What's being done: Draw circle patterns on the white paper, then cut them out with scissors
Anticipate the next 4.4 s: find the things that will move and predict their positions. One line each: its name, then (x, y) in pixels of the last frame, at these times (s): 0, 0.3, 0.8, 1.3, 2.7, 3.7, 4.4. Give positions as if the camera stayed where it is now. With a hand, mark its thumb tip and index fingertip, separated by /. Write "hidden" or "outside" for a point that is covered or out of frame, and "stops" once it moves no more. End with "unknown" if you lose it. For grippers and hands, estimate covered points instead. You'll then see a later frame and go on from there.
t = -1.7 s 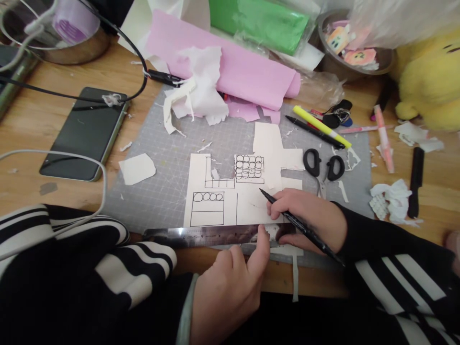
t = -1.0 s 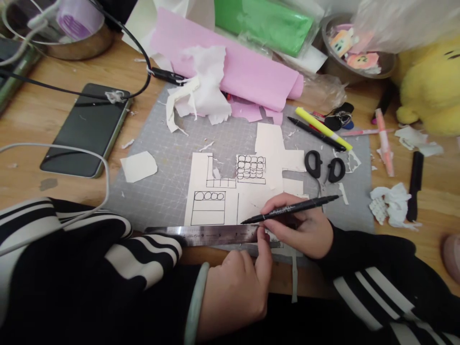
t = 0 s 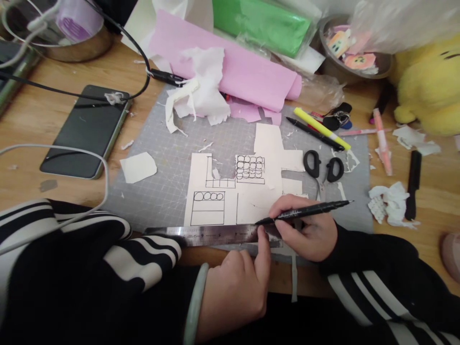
black dual-tip marker pen: (303, 212) (312, 210) (326, 182) (301, 204) (307, 197) (275, 180) (306, 170)
steel ruler: (219, 235) (219, 235) (223, 230) (220, 200) (219, 207) stops
left hand: (258, 270)/(264, 241) (253, 269)/(263, 242) (258, 256)/(265, 234) (267, 238)/(263, 206) (265, 236)/(259, 205) (265, 235)/(257, 206) (265, 235)/(256, 208)
right hand: (278, 222)/(272, 224) (288, 221)/(283, 224) (297, 190)/(296, 189) (283, 195)/(274, 193) (283, 192)/(269, 185) (253, 184)/(255, 188) (279, 175)/(284, 181)

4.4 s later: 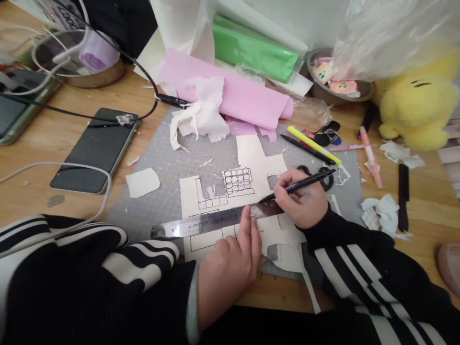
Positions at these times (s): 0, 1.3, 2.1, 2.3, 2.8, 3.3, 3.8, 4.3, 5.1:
black dual-tip marker pen: (298, 185) (312, 202) (308, 206) (310, 206) (305, 215) (307, 206) (323, 211) (304, 208) (300, 219)
steel ruler: (219, 219) (239, 251) (239, 251) (239, 251) (239, 251) (238, 250) (237, 225) (234, 226) (222, 222)
left hand: (263, 248)/(253, 221) (265, 269)/(270, 249) (266, 269)/(273, 250) (266, 268)/(272, 249) (266, 268)/(273, 250) (265, 269)/(271, 248) (267, 268)/(268, 233) (261, 261)/(266, 231) (255, 251)/(266, 228)
right hand: (275, 189)/(279, 195) (275, 198)/(288, 204) (275, 206)/(289, 211) (275, 207)/(290, 212) (273, 220)/(288, 221) (269, 210)/(285, 214) (276, 192)/(287, 201) (269, 193)/(270, 193) (268, 198)/(265, 190)

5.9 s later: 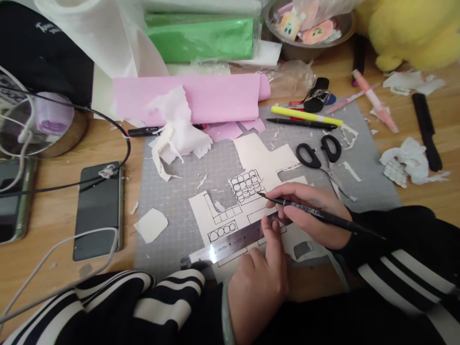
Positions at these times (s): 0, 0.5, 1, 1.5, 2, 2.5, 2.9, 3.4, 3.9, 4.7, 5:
black dual-tip marker pen: (320, 216) (310, 196) (308, 197) (303, 210) (305, 210) (329, 195) (327, 180) (315, 191) (300, 216) (335, 203) (326, 194)
steel ruler: (241, 240) (242, 238) (241, 238) (241, 238) (241, 238) (241, 238) (248, 240) (248, 241) (248, 241) (248, 242) (256, 252)
left hand: (279, 252)/(275, 226) (277, 258)/(274, 236) (280, 258)/(276, 235) (278, 256)/(276, 237) (276, 258)/(275, 237) (277, 257)/(276, 235) (288, 258)/(279, 236) (287, 261)/(282, 239) (287, 260)/(279, 241) (286, 261)/(282, 237) (288, 279)/(287, 252)
right hand: (282, 208)/(267, 198) (282, 198)/(272, 187) (280, 198)/(268, 190) (276, 217)/(265, 218) (277, 216)/(269, 218) (292, 203)/(292, 211) (295, 185)/(291, 194) (286, 199)/(280, 206) (274, 226)/(266, 226) (297, 206)/(298, 216) (292, 199)/(289, 209)

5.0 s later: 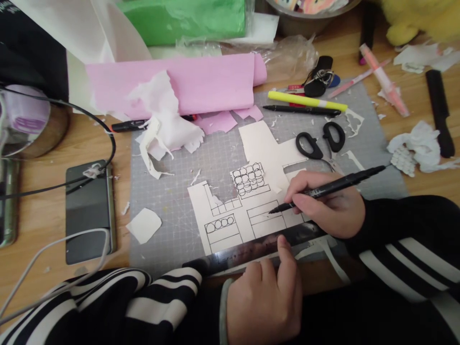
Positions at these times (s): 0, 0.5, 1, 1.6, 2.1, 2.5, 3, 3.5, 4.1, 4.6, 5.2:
black dual-tip marker pen: (328, 189) (315, 201) (305, 219) (330, 212) (330, 177) (312, 174) (298, 154) (280, 149) (278, 143) (280, 131) (278, 116)
steel ruler: (254, 249) (252, 244) (252, 246) (252, 246) (257, 243) (251, 232) (246, 243) (246, 243) (247, 244) (254, 247) (254, 244)
white paper with drawn patterns: (252, 204) (252, 204) (252, 204) (252, 204) (252, 204) (252, 204) (252, 204) (252, 203) (253, 205) (255, 195) (251, 206)
left hand: (287, 277)/(287, 248) (290, 271)/(287, 244) (283, 274)/(285, 248) (290, 271)/(284, 244) (284, 268)/(287, 243) (277, 261)/(284, 237) (276, 261)/(273, 264) (283, 267)/(279, 264) (284, 272)/(277, 258) (288, 272)/(274, 256) (239, 167)/(251, 175)
right hand: (292, 196)/(288, 206) (283, 211)/(279, 219) (276, 229)/(270, 230) (295, 215)/(300, 227) (299, 189)/(298, 201) (285, 172)/(274, 173) (285, 150)/(287, 145) (268, 164)/(276, 148) (269, 170)/(271, 139) (267, 160)/(273, 129) (265, 163)/(273, 127)

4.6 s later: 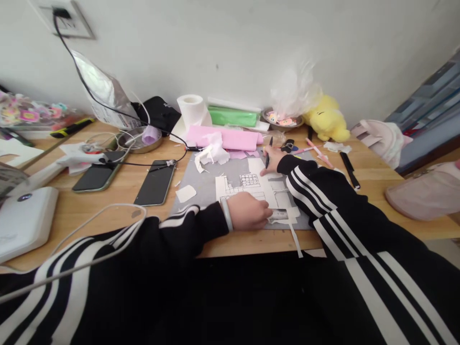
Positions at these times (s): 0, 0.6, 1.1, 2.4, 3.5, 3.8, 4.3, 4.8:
black dual-tip marker pen: (267, 159) (266, 153) (270, 150) (269, 153) (272, 144) (275, 139) (286, 145) (273, 160)
steel ruler: (248, 216) (242, 202) stops
white paper with drawn patterns: (252, 190) (249, 188) (251, 185) (251, 185) (252, 170) stops
small black pen cap: hidden hidden hidden (241, 171) (242, 162) (243, 160) (246, 161) (248, 165)
left hand: (267, 220)/(259, 217) (247, 163)/(252, 171) (246, 160)/(251, 168) (249, 166)/(253, 174) (243, 163)/(250, 162) (244, 162)/(246, 157) (249, 159)/(247, 161) (249, 165)/(252, 165)
right hand: (260, 174)/(264, 158) (259, 175)/(264, 157) (260, 174)/(266, 155) (260, 178)/(263, 161) (263, 160)/(264, 154) (266, 144)/(267, 143) (273, 139)/(278, 149) (258, 163)/(264, 165)

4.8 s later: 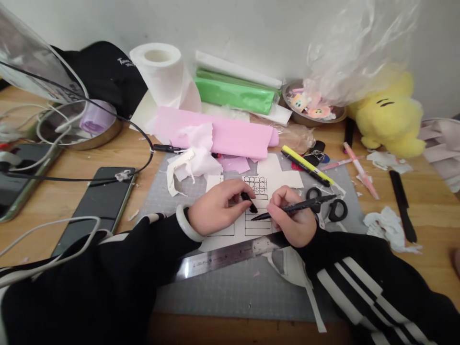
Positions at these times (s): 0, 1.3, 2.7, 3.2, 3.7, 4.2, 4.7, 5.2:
black dual-tip marker pen: (295, 207) (286, 211) (284, 240) (279, 244) (292, 209) (289, 209) (287, 179) (254, 174)
left hand: (250, 203)/(255, 201) (252, 206)/(258, 199) (246, 208)/(255, 211) (242, 207)/(254, 212) (244, 208)/(255, 212) (243, 208)/(255, 212) stops
right hand: (266, 205)/(276, 210) (262, 210)/(262, 210) (258, 224)/(263, 229) (259, 224)/(260, 232) (263, 206)/(272, 210) (263, 209)/(273, 212) (260, 187)/(264, 186) (239, 183)/(244, 191)

